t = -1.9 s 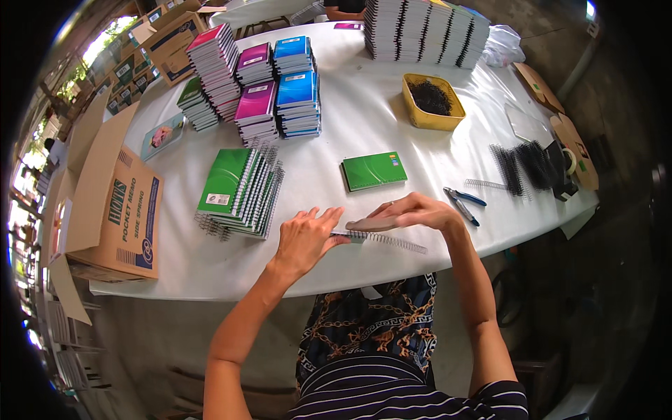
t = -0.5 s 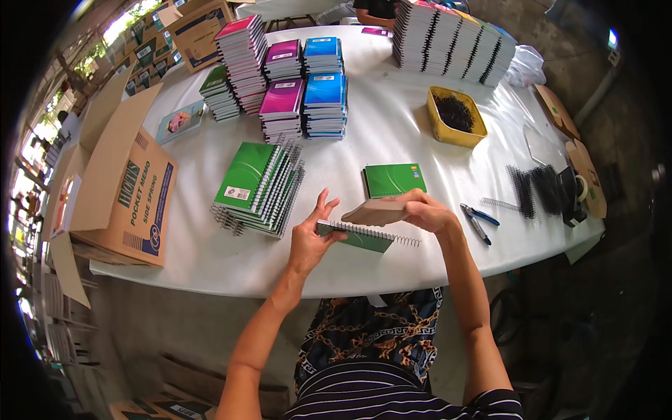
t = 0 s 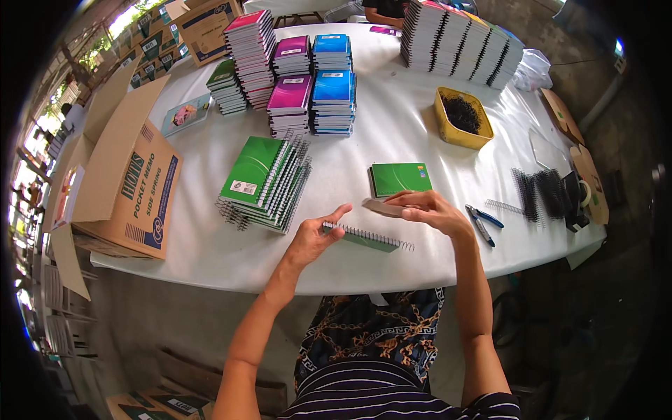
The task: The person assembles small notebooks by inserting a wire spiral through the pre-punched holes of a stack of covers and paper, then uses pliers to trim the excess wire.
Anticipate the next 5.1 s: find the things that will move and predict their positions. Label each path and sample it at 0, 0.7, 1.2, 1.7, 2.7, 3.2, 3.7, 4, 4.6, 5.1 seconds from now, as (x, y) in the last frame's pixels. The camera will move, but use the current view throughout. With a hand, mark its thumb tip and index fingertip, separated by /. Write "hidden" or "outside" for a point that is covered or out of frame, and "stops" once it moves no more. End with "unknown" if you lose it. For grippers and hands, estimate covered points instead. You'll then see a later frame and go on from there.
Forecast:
green pocket notebook: (361, 238) (361, 219) (366, 216) (353, 194) (254, 167) (260, 167) stops
green pocket notebook: (401, 178) (401, 178) (401, 178) (401, 178) (401, 178) (403, 177) (379, 204) (350, 199) (351, 255) (364, 251)
brown rubber pad: (386, 208) (423, 227) stops
blue-handled pliers: (482, 222) (477, 216) (396, 257) (411, 236) (471, 210) stops
black wire spiral: (368, 235) (371, 222) (376, 219) (366, 200) (278, 174) stops
left hand: (346, 238)/(344, 206) (360, 241)/(358, 209) (371, 242)/(366, 208) (349, 223)/(353, 184) (240, 171)/(242, 148) (278, 175)/(264, 125) (364, 214)/(356, 178) (332, 221)/(339, 194) (347, 260)/(331, 210) (376, 256)/(384, 212)
right hand: (403, 216)/(389, 207) (475, 227)/(482, 210) (390, 269)/(391, 247) (415, 240)/(408, 230) (376, 152)/(380, 143) (414, 170)/(431, 167) (399, 207)/(415, 198) (376, 233)/(383, 210) (371, 258)/(375, 245) (367, 258)/(371, 242)

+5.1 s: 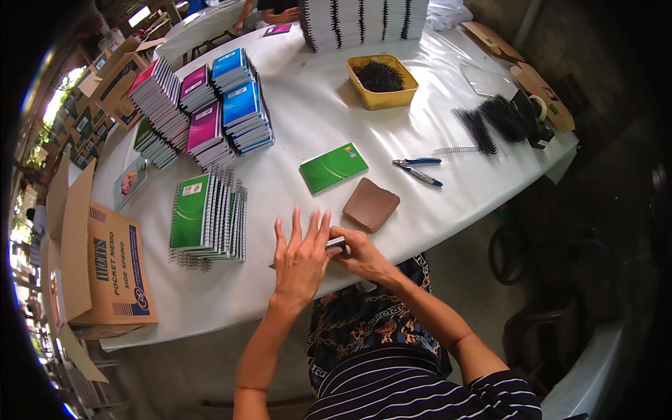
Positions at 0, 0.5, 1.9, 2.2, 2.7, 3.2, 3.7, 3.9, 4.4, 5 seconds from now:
brown rubber pad: (371, 205) (371, 205) (371, 205) (371, 205) (371, 205) (371, 205) (371, 205) (371, 205) (367, 210) (351, 209)
black wire spiral: hidden hidden hidden hidden (447, 111) (363, 223) (385, 221) (384, 214) (366, 236) (377, 228)
left hand: (334, 250)/(323, 206) (334, 248)/(333, 211) (336, 245)/(332, 208) (334, 245)/(328, 208) (332, 244)/(327, 206) (334, 242)/(333, 207) (340, 243)/(341, 207) (342, 245)/(345, 213) (334, 257)/(329, 217) (333, 245)/(323, 213)
right hand: (327, 254)/(325, 238) (444, 143)/(444, 138) (464, 109)/(468, 109) (440, 121)/(445, 120) (436, 120)/(431, 108) (356, 232)/(346, 223) (355, 233)/(358, 221) (354, 236)/(352, 227) (382, 224)/(362, 208) (373, 210)/(359, 211)

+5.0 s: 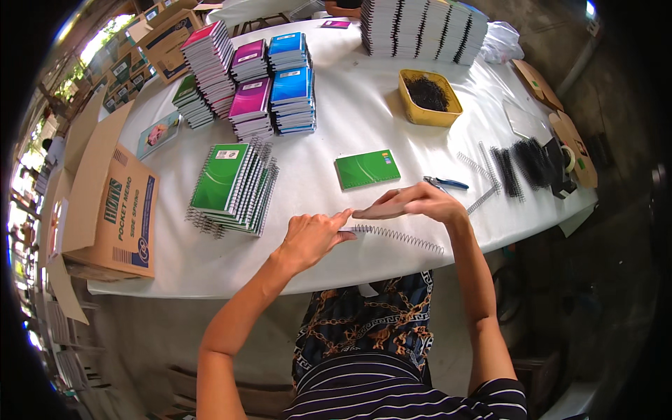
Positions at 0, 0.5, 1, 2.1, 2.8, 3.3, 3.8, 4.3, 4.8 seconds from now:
green pocket notebook: (334, 232) (343, 225) (342, 225) (347, 229) (334, 209) (321, 219) (324, 189) (340, 189) (340, 191)
brown rubber pad: (380, 210) (372, 201) (363, 207) (382, 193) (385, 211) stops
blue-handled pliers: (443, 185) (443, 185) (443, 185) (443, 185) (443, 185) (443, 185) (440, 185) (369, 230) (360, 228)
black wire spiral: (397, 235) (376, 221) (369, 225) (355, 226) (340, 203) (343, 201) (330, 182) (351, 191) (346, 189)
left hand: (351, 242)/(349, 209) (344, 229)/(338, 186) (342, 225)/(311, 175) (329, 231)/(339, 200) (313, 222)/(320, 200) (318, 225)/(320, 206) (328, 208)/(318, 178) (347, 215)/(334, 185) (340, 212)/(328, 179)
right hand: (400, 217)/(384, 215) (395, 205)/(377, 203) (383, 207)/(371, 208) (399, 197)/(389, 196) (366, 220)/(370, 193) (326, 218)/(316, 212) (439, 194)/(445, 170) (368, 238)/(368, 215) (360, 234)/(360, 212)

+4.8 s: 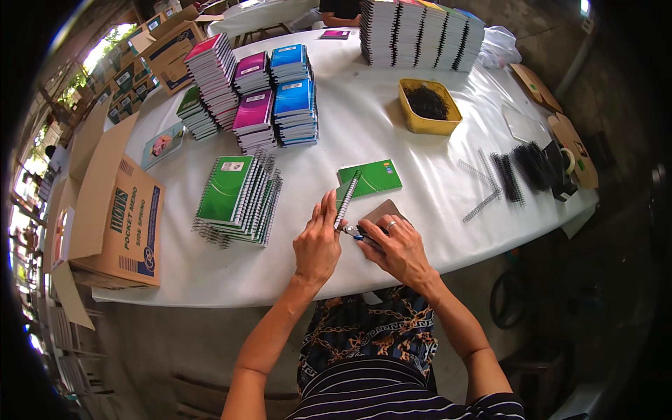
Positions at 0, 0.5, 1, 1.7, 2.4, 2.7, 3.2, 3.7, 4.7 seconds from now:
green pocket notebook: (342, 202) (342, 197) (228, 181) stops
green pocket notebook: (371, 177) (371, 177) (371, 177) (374, 182) (356, 224) (339, 242) (354, 245) (354, 252) (354, 244)
blue-handled pliers: (362, 237) (358, 246) (444, 195) (456, 200) stops
black wire spiral: (348, 199) (347, 193) (238, 182) (223, 181) (210, 180) (210, 180) hidden hidden hidden
left hand: (343, 222)/(331, 190) (334, 220)/(330, 182) (228, 208)/(230, 170) (312, 250)/(312, 219) (337, 235)/(339, 209) (328, 245)/(324, 213) (353, 252)/(341, 205) (353, 256)/(365, 229) (353, 250)/(363, 222)
right hand: (362, 243)/(362, 221) (360, 239)/(357, 252) (442, 188)/(445, 182) (374, 187)/(373, 162) (371, 227)/(370, 212) (357, 246)/(360, 229) (347, 254)/(351, 238) (487, 174)/(490, 174) (463, 193)/(459, 186)

